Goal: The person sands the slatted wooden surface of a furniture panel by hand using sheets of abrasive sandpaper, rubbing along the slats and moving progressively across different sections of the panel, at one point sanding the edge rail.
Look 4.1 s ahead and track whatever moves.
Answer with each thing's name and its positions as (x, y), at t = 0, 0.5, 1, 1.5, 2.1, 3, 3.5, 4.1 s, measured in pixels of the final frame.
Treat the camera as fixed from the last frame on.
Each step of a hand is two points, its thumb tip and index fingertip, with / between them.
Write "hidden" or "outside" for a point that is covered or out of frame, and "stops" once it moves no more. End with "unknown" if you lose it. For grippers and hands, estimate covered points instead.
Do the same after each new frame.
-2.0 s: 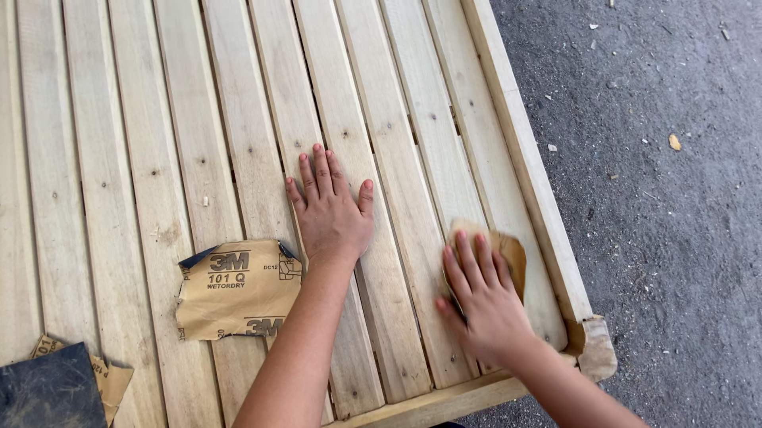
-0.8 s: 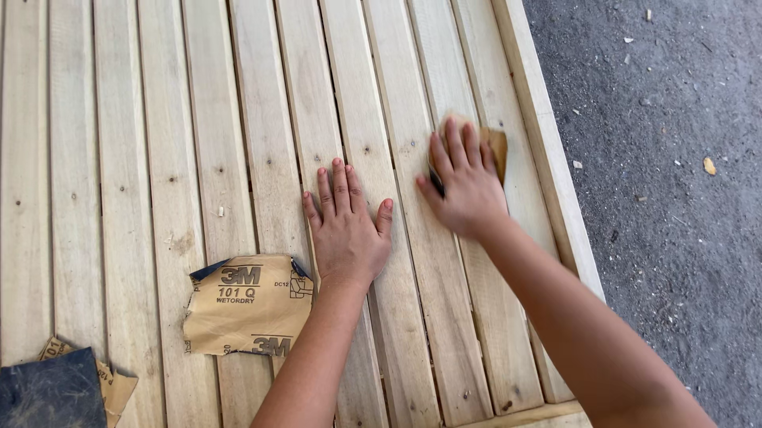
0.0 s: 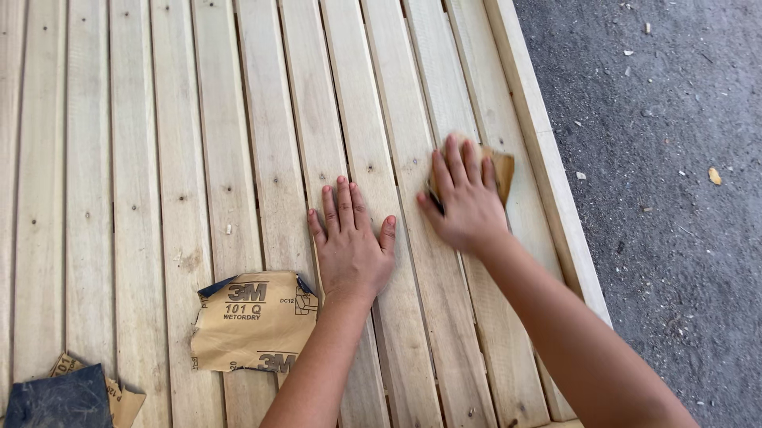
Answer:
folded tan sandpaper sheet: (474, 178) (514, 318) (467, 124) (530, 257) (539, 292) (507, 323) (434, 153) (449, 207)
left hand: (392, 216)/(349, 181) (391, 211)/(350, 178) (389, 214)/(349, 182) (455, 235)/(436, 190) (466, 226)/(439, 183) (380, 238)/(357, 199) (367, 231)/(344, 193) (344, 240)/(318, 203)
right hand: (419, 192)/(441, 147) (461, 340)/(476, 283) (414, 141)/(433, 100) (485, 277)/(501, 227) (493, 319)/(514, 267) (456, 352)/(468, 295) (386, 168)/(402, 127) (395, 224)/(414, 175)

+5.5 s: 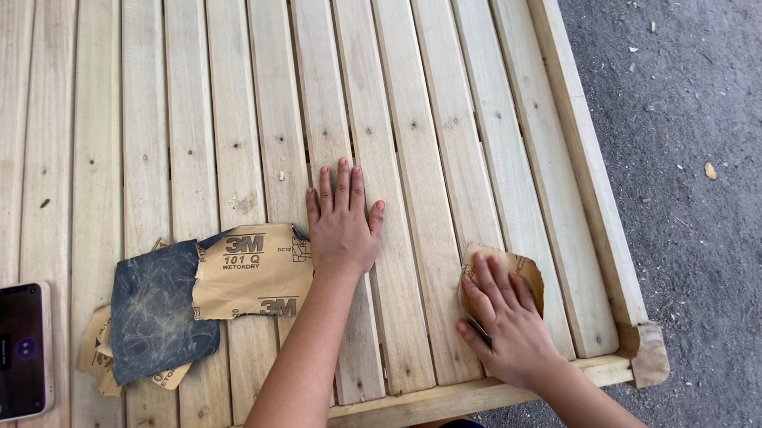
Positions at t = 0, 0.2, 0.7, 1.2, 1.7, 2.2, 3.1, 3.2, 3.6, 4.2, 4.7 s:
folded tan sandpaper sheet: (501, 289) (490, 207) (495, 245) (464, 118) (493, 264) (471, 152) (483, 214) (498, 275) (464, 124) (490, 245) (485, 216)
right hand: (458, 321)/(468, 267) (434, 223)/(450, 172) (445, 269)/(459, 219) (415, 133)/(434, 94) (442, 288)/(463, 238) (418, 166)/(441, 124) (429, 233)/(450, 186) (443, 297)/(461, 243) (411, 135)/(432, 93) (438, 266)/(455, 214) (430, 239)/(450, 189)

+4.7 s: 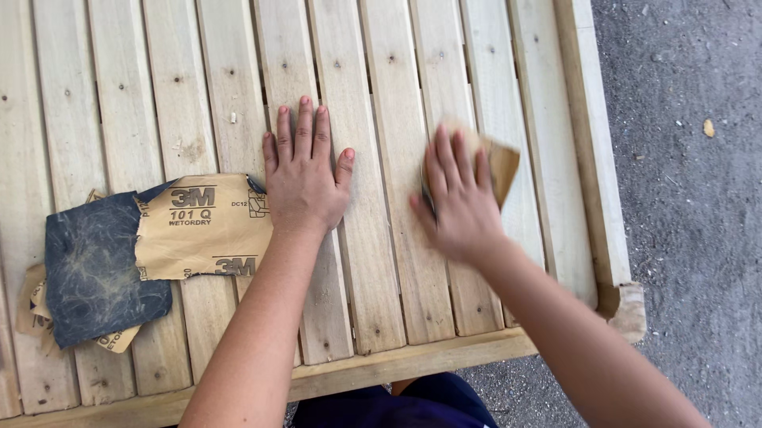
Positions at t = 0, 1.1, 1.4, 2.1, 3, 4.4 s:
folded tan sandpaper sheet: (470, 166) (470, 180) (448, 48) (450, 50) (446, 52) (416, 110)
right hand: (410, 191)/(434, 136) (414, 203)/(438, 148) (390, 68)/(416, 19) (390, 64)/(419, 15) (391, 69)/(420, 24) (359, 131)/(380, 78)

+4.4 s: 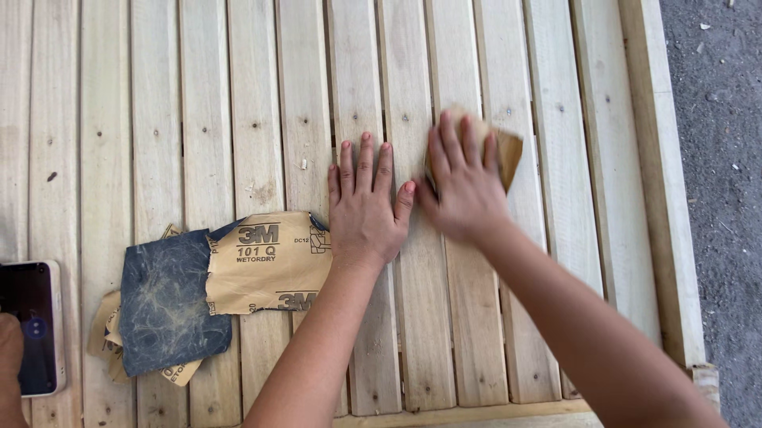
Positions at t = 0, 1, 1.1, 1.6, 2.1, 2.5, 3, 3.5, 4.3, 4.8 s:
folded tan sandpaper sheet: (474, 157) (472, 95) (479, 147) (477, 133) (492, 268) (474, 103) (490, 260) (462, 86) (441, 216) (397, 181)
left hand: (412, 182)/(384, 141) (384, 180)/(361, 135) (385, 180)/(362, 137) (388, 181)/(363, 138) (388, 180)/(365, 136) (389, 183)/(363, 139) (388, 185)/(362, 143) (382, 177)/(351, 128) (445, 262)/(459, 205) (442, 190)/(426, 135)
right hand: (414, 174)/(439, 122) (412, 106)/(440, 64) (422, 165)/(442, 119) (418, 147)/(441, 101) (438, 296)/(454, 242) (417, 124)/(441, 76) (435, 291)/(452, 235) (422, 119)/(419, 86) (541, 175)/(552, 140) (511, 150)/(529, 110)

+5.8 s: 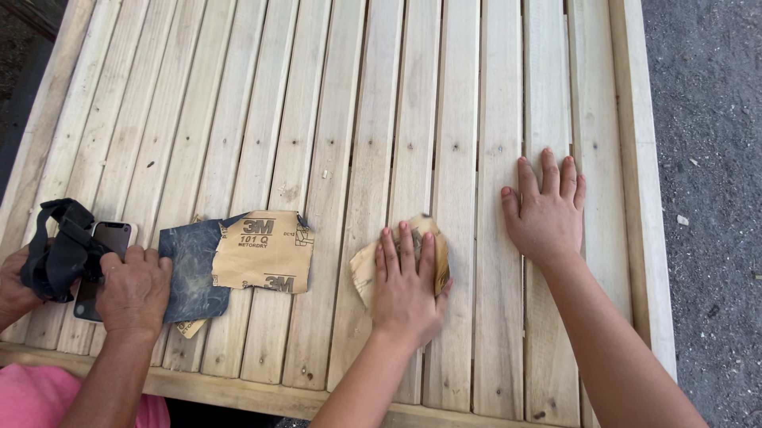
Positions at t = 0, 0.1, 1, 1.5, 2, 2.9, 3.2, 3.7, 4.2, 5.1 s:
folded tan sandpaper sheet: (400, 262) (403, 225) (406, 169) (395, 276) (406, 114) (400, 139) (392, 241) (402, 135) (403, 162) (405, 154)
left hand: (453, 266)/(431, 212) (451, 234)/(429, 191) (449, 173)/(430, 135) (440, 290)/(428, 244) (450, 117)/(434, 83) (442, 141)/(425, 110) (433, 253)/(419, 215) (438, 133)/(417, 107) (446, 166)/(432, 133) (453, 150)/(433, 117)
right hand: (508, 190)/(524, 159) (507, 189)/(525, 157) (503, 181)/(526, 151) (499, 180)/(521, 151) (501, 186)/(525, 155) (500, 179)/(523, 149) (498, 176)/(520, 147) (502, 171)/(522, 142) stops

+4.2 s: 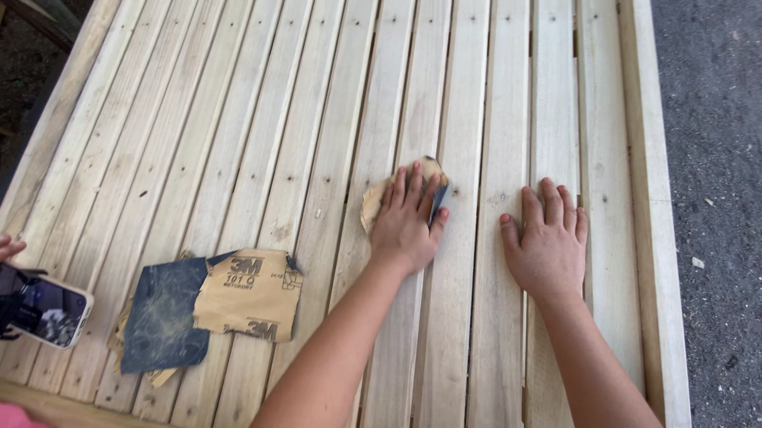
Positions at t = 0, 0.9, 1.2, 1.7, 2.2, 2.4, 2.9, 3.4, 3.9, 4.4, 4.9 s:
folded tan sandpaper sheet: (405, 199) (407, 191) (405, 218) (398, 226) (389, 289) (391, 281) (378, 220) (345, 210) (344, 311) (376, 157) (356, 264)
left hand: (449, 206)/(435, 171) (457, 189)/(438, 155) (457, 220)/(435, 183) (452, 233)/(430, 193) (440, 304)/(421, 255) (440, 290)/(423, 244) (423, 224)/(409, 189) (388, 212)/(377, 178) (394, 323)/(379, 277) (420, 161)/(407, 128) (403, 271)/(391, 229)
right hand: (509, 216)/(530, 188) (510, 213)/(532, 185) (511, 208)/(531, 181) (503, 213)/(526, 184) (500, 214)/(523, 184) (498, 221)/(525, 190) (501, 218)/(526, 186) (468, 219)/(490, 187) (439, 245)/(467, 209) (436, 229)/(460, 197) (431, 230)/(453, 196)

